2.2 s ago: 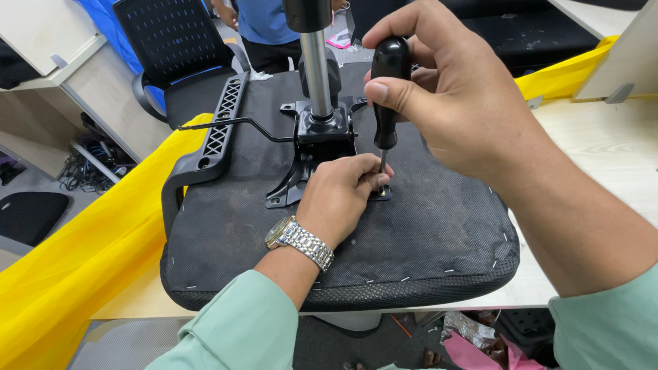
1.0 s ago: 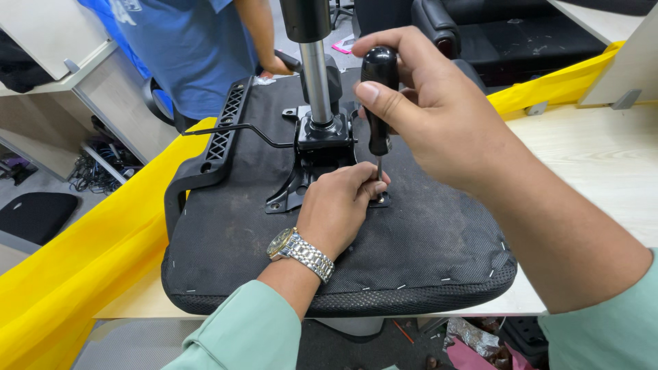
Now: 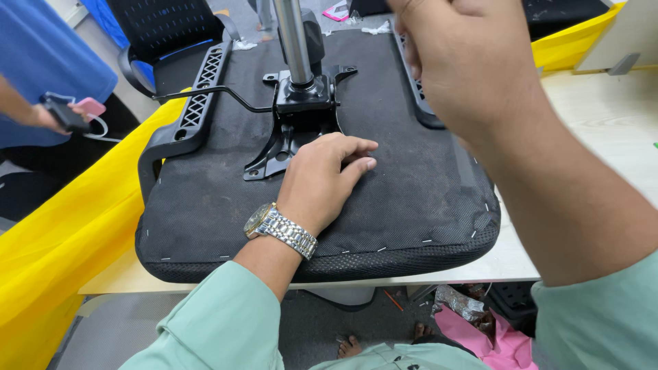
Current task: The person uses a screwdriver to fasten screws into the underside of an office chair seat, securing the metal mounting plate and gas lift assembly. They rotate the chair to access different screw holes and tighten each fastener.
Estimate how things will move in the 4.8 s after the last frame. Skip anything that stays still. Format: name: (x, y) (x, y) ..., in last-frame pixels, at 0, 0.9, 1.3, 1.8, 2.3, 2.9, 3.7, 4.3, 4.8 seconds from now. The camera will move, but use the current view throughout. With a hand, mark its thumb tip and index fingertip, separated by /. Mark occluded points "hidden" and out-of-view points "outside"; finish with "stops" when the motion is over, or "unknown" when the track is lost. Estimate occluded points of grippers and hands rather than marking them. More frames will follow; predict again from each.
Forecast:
black-handled screwdriver: hidden (375, 142) (431, 114) (492, 169) (487, 200) (487, 203) (487, 201) (483, 200) (485, 192)
left hand: (372, 161)/(370, 146) (368, 156)/(354, 111) (365, 148)/(359, 122) (377, 163)/(369, 145) (374, 168)/(362, 149) (375, 164)/(364, 148) (381, 165)/(368, 146) stops
right hand: (382, 3)/(392, 25) (380, 154)/(358, 113) (459, 136)/(434, 104) (474, 176)/(477, 181) (478, 210)/(484, 209) (475, 214)/(493, 220) (476, 212)/(491, 213) (476, 212)/(482, 213) (478, 206)/(482, 202)

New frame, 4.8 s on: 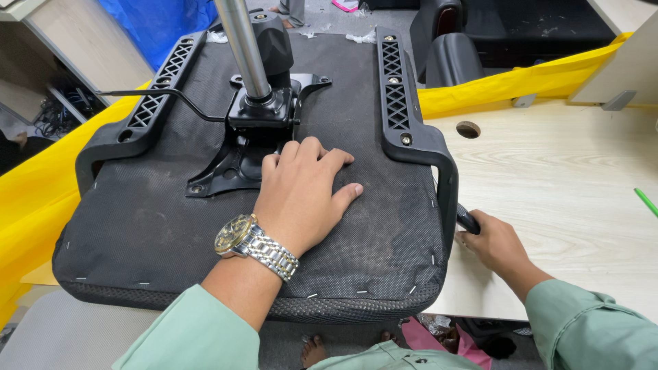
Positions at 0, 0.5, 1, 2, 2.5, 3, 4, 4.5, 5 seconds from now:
black-handled screwdriver: (469, 221) (471, 236) (527, 157) (330, 189) (329, 177) (324, 180) (351, 143) (331, 135) (273, 102)
small metal screw: hidden hidden (503, 157) (186, 174) (209, 184) (230, 188) (216, 185) (228, 185) (233, 181)
left hand: (358, 190)/(348, 163) (365, 193)/(347, 161) (365, 178)/(351, 158) (203, 175)/(196, 175) (209, 197)/(201, 193) (219, 177)/(209, 156) (211, 179)/(207, 172) (224, 185)/(222, 177) (227, 186)/(223, 182)
right hand: (460, 235)/(465, 230) (460, 247)/(468, 242) (497, 164)/(505, 166) (314, 207)/(301, 155) (318, 193)/(315, 154) (311, 202)/(304, 156) (354, 165)/(340, 122) (329, 153)/(321, 107) (253, 100)/(253, 62)

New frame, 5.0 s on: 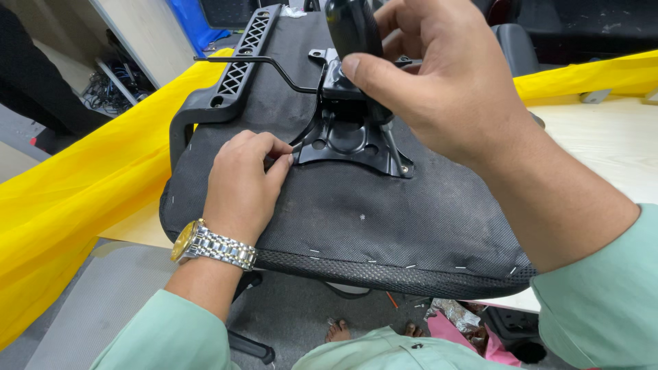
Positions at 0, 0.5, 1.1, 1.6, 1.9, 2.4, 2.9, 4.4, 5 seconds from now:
black-handled screwdriver: (368, 67) (307, 75) (292, 68) (285, 65) (290, 61) (292, 63) (297, 54) (304, 51) (289, 61)
small metal screw: (294, 152) (299, 159) (301, 157) (303, 156) (304, 156) (308, 155) (311, 154) (327, 162) hidden
left hand: (289, 157)/(284, 152) (294, 160)/(288, 154) (302, 161)/(294, 154) (305, 157)/(300, 152) (308, 157)/(302, 151) (309, 157)/(298, 145) (314, 159)/(309, 152) (320, 167)/(309, 158) (325, 171)/(310, 161)
right hand: (351, 64)/(354, 26) (317, 43)/(316, 19) (274, 52)/(289, 27) (265, 9)/(277, 26) (291, 14)/(288, 12) (294, 8)/outside (252, 27)/outside (287, 46)/outside (251, 49)/outside

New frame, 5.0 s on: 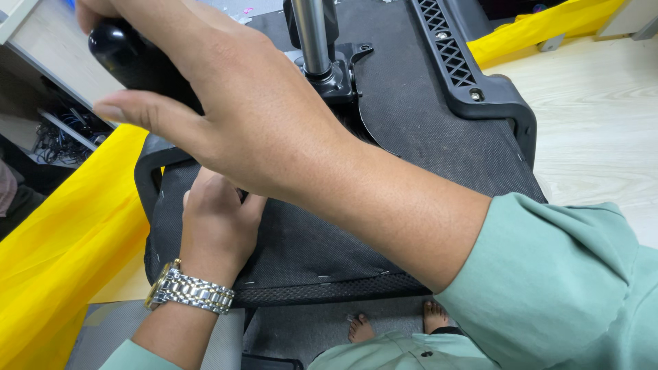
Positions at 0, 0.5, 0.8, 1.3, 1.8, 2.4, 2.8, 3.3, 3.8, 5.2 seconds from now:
black-handled screwdriver: (164, 80) (166, 79) (168, 78) (147, 80) (163, 67) (184, 71) (133, 98) (182, 81) (201, 74) (207, 83)
left hand: (271, 179)/(253, 171) (263, 174)/(253, 166) (272, 180)/(255, 167) (275, 183)/(256, 169) (269, 179)/(255, 176) (268, 181)/(259, 185) (270, 195)/(270, 188) (289, 178)/(240, 126) (231, 111)/(209, 93) (242, 131)/(231, 100)
right hand: (105, 79)/outside (93, 95)/(17, 14) (95, 88)/(14, 9) (146, 90)/(76, 24) (149, 104)/(87, 40) (132, 93)/(82, 16) (108, 96)/(48, 14) (174, 92)/(141, 11) (208, 100)/(175, 13) (185, 93)/(181, 19)

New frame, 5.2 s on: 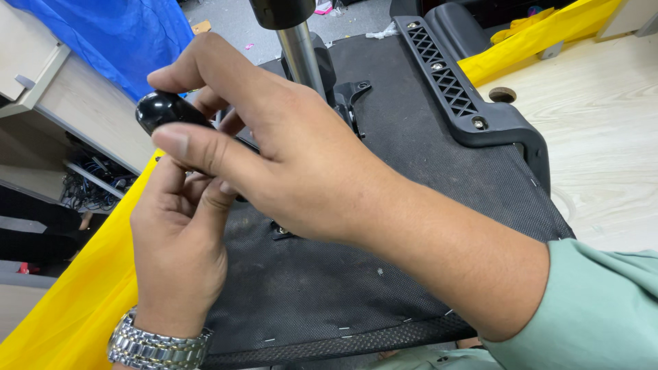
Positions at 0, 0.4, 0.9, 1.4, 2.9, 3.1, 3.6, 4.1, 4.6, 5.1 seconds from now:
black-handled screwdriver: (195, 134) (209, 143) (218, 152) (204, 140) (198, 143) (194, 147) (197, 132) (203, 142) (205, 141) (202, 145)
small metal screw: (282, 229) (283, 233) (278, 227) (272, 230) hidden hidden (273, 230) (269, 233) (273, 236) (267, 230)
left hand: (233, 170)/(222, 142) (233, 179)/(235, 158) (225, 173)/(238, 141) (228, 162)/(238, 142) (225, 171)/(223, 159) (223, 172)/(226, 155) (226, 157)/(224, 136) (223, 171)/(224, 141) (250, 177)/(232, 132) (238, 172)/(231, 133)
right hand: (172, 149)/(165, 87) (185, 159)/(148, 95) (177, 129)/(170, 87) (206, 151)/(143, 81) (240, 177)/(140, 62) (238, 184)/(136, 95) (213, 153)/(150, 48) (190, 161)/(135, 61) (183, 142)/(161, 92) (194, 136)/(165, 96)

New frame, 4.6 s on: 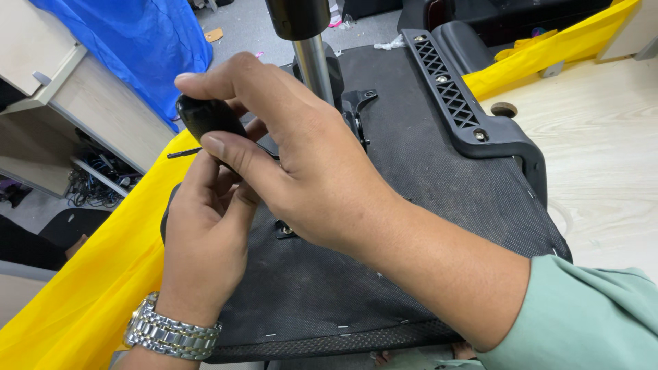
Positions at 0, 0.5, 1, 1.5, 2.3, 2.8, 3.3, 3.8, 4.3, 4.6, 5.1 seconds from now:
black-handled screwdriver: (228, 139) (225, 143) (224, 150) (205, 162) (229, 165) (234, 158) (214, 164) (206, 152) (207, 149) (197, 149) (211, 151)
left hand: (265, 176)/(250, 133) (255, 170)/(250, 134) (242, 178)/(216, 159) (247, 168)/(224, 142) (255, 172)/(210, 143) (239, 163)/(229, 139) (216, 164)/(219, 145) (211, 164)/(222, 149) (206, 167)/(226, 154) (193, 166)/(216, 146) (211, 156)/(223, 146)
right hand: (211, 138)/(197, 92) (223, 133)/(201, 96) (211, 159)/(169, 99) (218, 149)/(167, 119) (205, 141)/(162, 107) (212, 131)/(167, 84) (220, 154)/(151, 99) (226, 166)/(146, 105) (231, 178)/(160, 89) (248, 172)/(166, 100) (253, 187)/(183, 93)

